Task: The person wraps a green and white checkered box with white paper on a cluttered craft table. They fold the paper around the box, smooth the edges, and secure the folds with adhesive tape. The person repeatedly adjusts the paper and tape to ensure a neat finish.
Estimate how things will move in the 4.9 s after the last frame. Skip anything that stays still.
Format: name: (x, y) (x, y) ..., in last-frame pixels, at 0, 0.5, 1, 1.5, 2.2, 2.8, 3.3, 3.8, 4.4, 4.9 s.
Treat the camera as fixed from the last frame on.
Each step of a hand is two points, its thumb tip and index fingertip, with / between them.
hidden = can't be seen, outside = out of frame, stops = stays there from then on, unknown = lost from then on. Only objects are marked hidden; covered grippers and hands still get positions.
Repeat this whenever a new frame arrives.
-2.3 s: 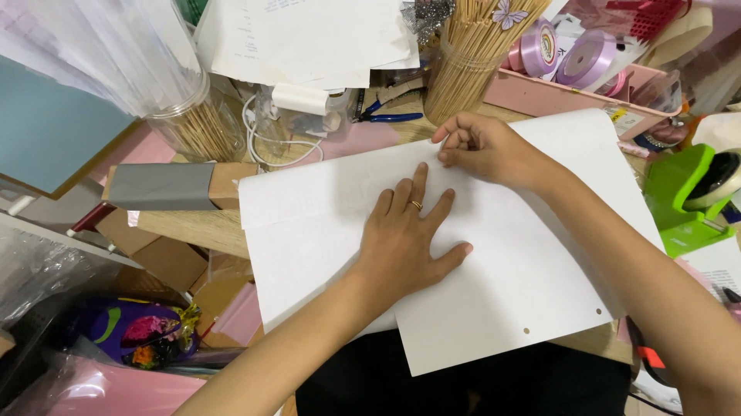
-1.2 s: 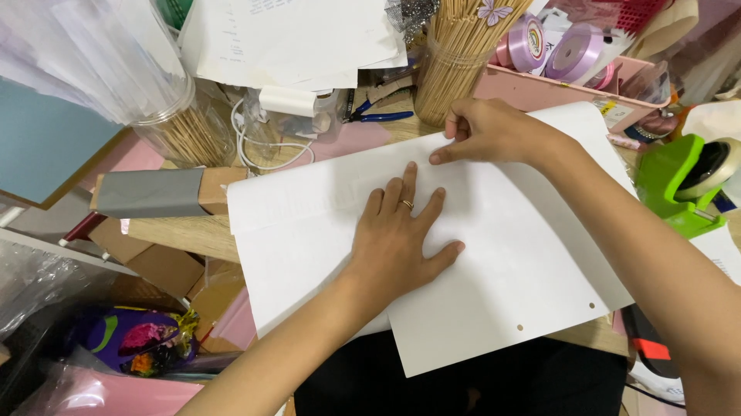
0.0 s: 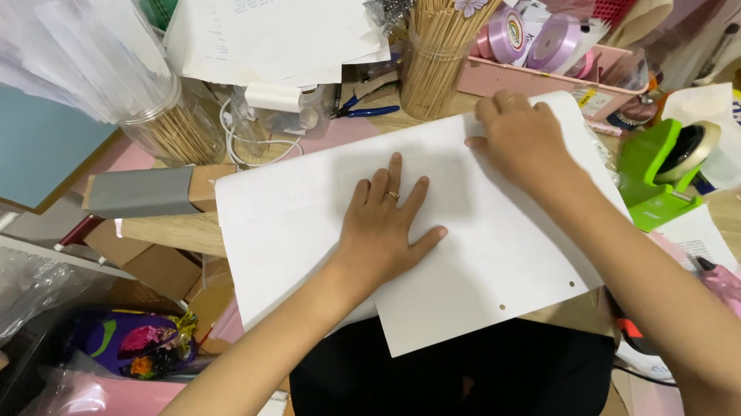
white wrapping paper: (438, 208) (431, 218) (433, 226) (438, 235) (423, 231) (420, 231) (418, 232) (417, 230) (419, 227) (419, 224)
strip of clear tape: hidden hidden hidden hidden hidden hidden hidden (683, 208) (698, 226) (480, 311)
left hand: (444, 229)/(422, 184) (473, 250)/(455, 209) (480, 283)/(457, 211) (470, 292)/(475, 233) (443, 297)/(464, 249) (439, 295)/(466, 253) (440, 297)/(464, 253) (440, 296)/(464, 252) (436, 294)/(461, 251) (431, 289)/(458, 250)
right hand: (477, 142)/(482, 115) (464, 232)/(457, 192) (491, 247)/(491, 214) (511, 264)/(503, 224) (508, 276)/(524, 232) (705, 231)/(726, 200) (686, 174)/(706, 173) (712, 201)/(722, 208) (700, 224)/(711, 232) (489, 316)/(488, 309)

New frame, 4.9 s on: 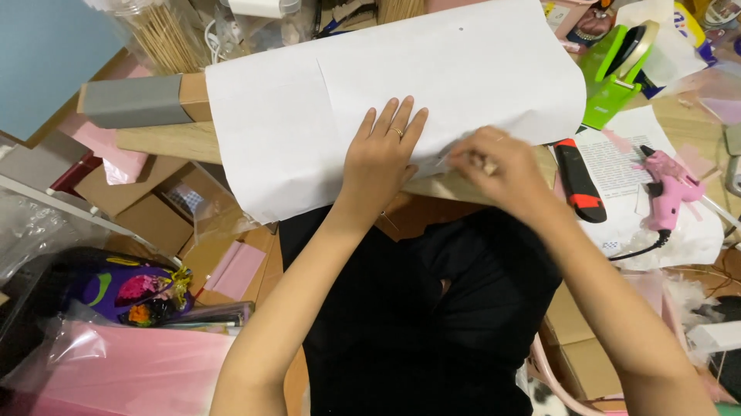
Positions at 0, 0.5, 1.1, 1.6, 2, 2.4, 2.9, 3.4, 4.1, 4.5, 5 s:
white wrapping paper: (391, 98) (392, 101) (393, 102) (390, 100) (391, 101) (390, 100) (391, 117) (397, 155) (428, 218) (549, 170) (526, 259)
strip of clear tape: (442, 156) (424, 169) (418, 170) (428, 162) (437, 160) hidden hidden hidden hidden hidden hidden
left hand: (406, 170)/(424, 113) (399, 170)/(423, 112) (406, 170)/(424, 112) (400, 168)/(422, 113) (401, 170)/(424, 113) (401, 169)/(425, 114) (384, 188)/(409, 133) (407, 233)/(423, 181) (360, 243)/(358, 190) (419, 284)/(366, 141) (425, 367)/(379, 256)
right hand: (450, 161)/(449, 151) (429, 167)/(432, 170) (428, 162)/(433, 169) (429, 160)/(453, 155) (434, 160)/(472, 148) (461, 153)/(499, 143) (481, 225)/(485, 219) (476, 216)/(456, 199) (491, 237)/(477, 205) (622, 235)/(608, 158) (582, 305)/(587, 235)

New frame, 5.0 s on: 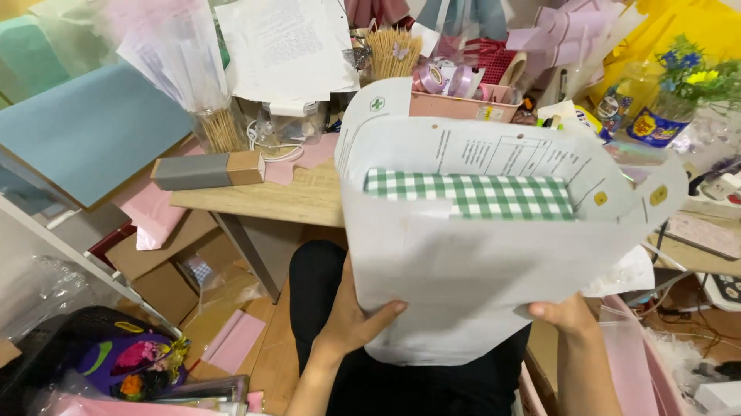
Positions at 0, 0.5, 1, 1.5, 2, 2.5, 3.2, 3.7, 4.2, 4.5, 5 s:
white wrapping paper: (475, 248) (463, 258) (460, 273) (458, 292) (453, 295) (456, 275) (456, 267) (450, 262) (450, 261) (449, 257) (447, 254)
green and white checkered box: (469, 194) (489, 190) (481, 198) (484, 258) (485, 266) (477, 216) (478, 210) (475, 206) (472, 203) (470, 201) (466, 200)
left hand: (401, 301)/(369, 234) (405, 317)/(357, 249) (401, 281)/(368, 215) (415, 334)/(409, 270) (454, 388)/(432, 305) (424, 273)/(419, 268) (407, 273)/(386, 288) (390, 246)/(370, 269) (390, 242)/(390, 224) (406, 259)/(426, 250) (457, 253)/(436, 228)
right hand: (531, 296)/(529, 247) (544, 312)/(552, 251) (527, 281)/(540, 227) (542, 306)/(530, 264) (553, 322)/(527, 300) (535, 275)/(526, 283) (542, 252)/(552, 266) (546, 249)/(559, 265) (531, 248)/(544, 233) (532, 249)/(503, 237) (518, 244)/(498, 235)

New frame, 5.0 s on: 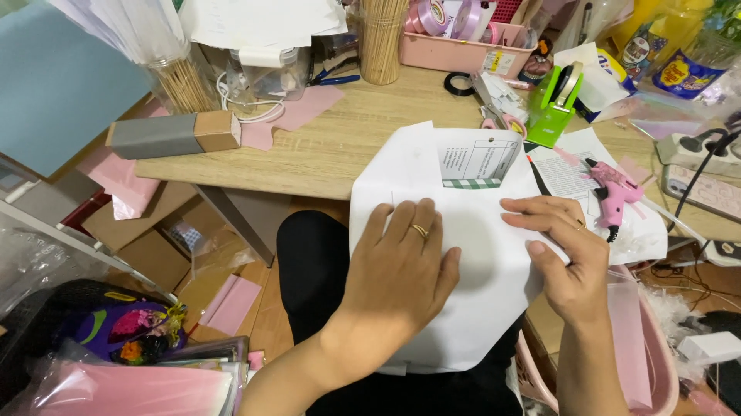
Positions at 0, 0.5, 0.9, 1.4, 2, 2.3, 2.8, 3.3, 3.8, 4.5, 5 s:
white wrapping paper: (446, 248) (437, 244) (442, 238) (444, 227) (448, 219) (448, 223) (449, 230) (445, 237) (441, 239) (445, 242) (447, 242)
green and white checkered box: (470, 184) (458, 183) (460, 180) (459, 176) (461, 178) (463, 178) (461, 184) (455, 190) hidden hidden (442, 187)
strip of clear tape: hidden hidden hidden hidden hidden (562, 114) (570, 130) (460, 175) (419, 196) (417, 201) (426, 197)
left hand: (458, 250)/(433, 218) (487, 286)/(451, 204) (484, 273)/(463, 207) (484, 269)/(466, 208) (487, 273)/(468, 212) (488, 273)/(471, 212) (492, 282)/(469, 219) (493, 288)/(464, 225) (487, 297)/(462, 230) (488, 305)/(464, 231) (492, 297)/(464, 231)
right hand: (531, 240)/(506, 223) (507, 248)/(480, 212) (513, 264)/(490, 208) (599, 106)/(590, 102) (573, 84)/(591, 79) (572, 103)/(576, 111) (570, 128)/(574, 133) (468, 178)/(461, 183) (421, 204)/(436, 211) (423, 207)/(434, 207) (425, 209)/(455, 182)

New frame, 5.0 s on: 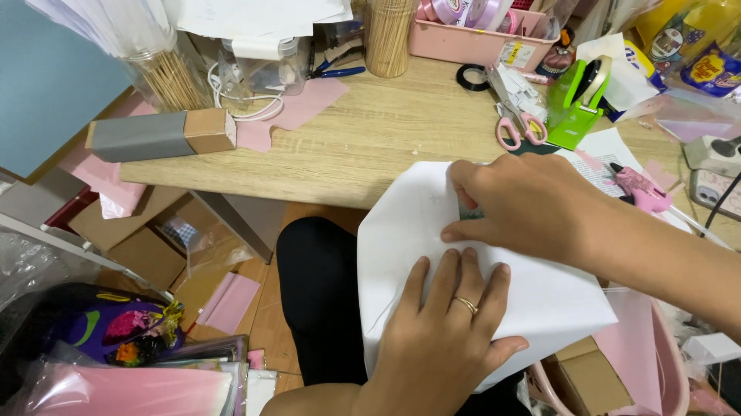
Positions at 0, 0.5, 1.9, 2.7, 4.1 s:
white wrapping paper: (475, 277) (478, 279) (472, 286) (464, 285) (476, 316)
green and white checkered box: (470, 213) hidden (491, 220) (482, 219) hidden
left hand: (527, 343)/(500, 272) (529, 344)/(504, 270) (390, 211)/(400, 182) (391, 215)/(413, 204) (387, 262)/(409, 251)
right hand: (449, 236)/(483, 206) (451, 236)/(497, 192) (525, 222)/(504, 187) (519, 216)/(505, 208) (562, 251)/(543, 245)

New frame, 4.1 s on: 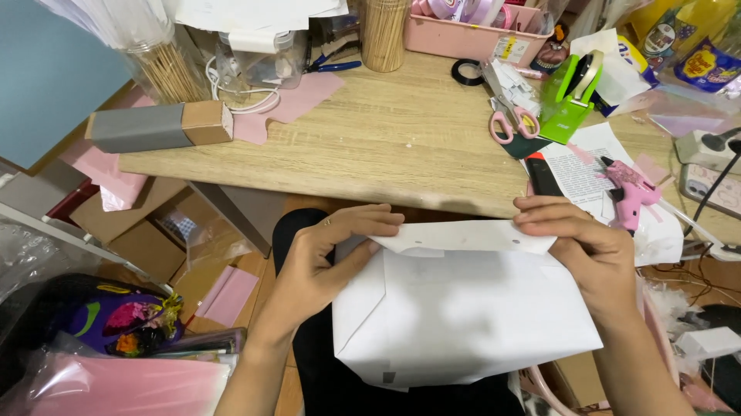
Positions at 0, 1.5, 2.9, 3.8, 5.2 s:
white wrapping paper: (461, 298) (456, 302) (451, 241) (430, 280) (456, 291)
strip of clear tape: hidden hidden (573, 112) (438, 219) (444, 246)
left hand: (375, 244)/(396, 233) (352, 313)/(402, 271) (358, 243)/(400, 222) (345, 276)/(390, 247) (435, 325)/(439, 252)
right hand: (546, 238)/(528, 232) (577, 241)/(543, 226) (566, 114)/(573, 122) (436, 208)/(441, 208) (445, 251)/(455, 256)

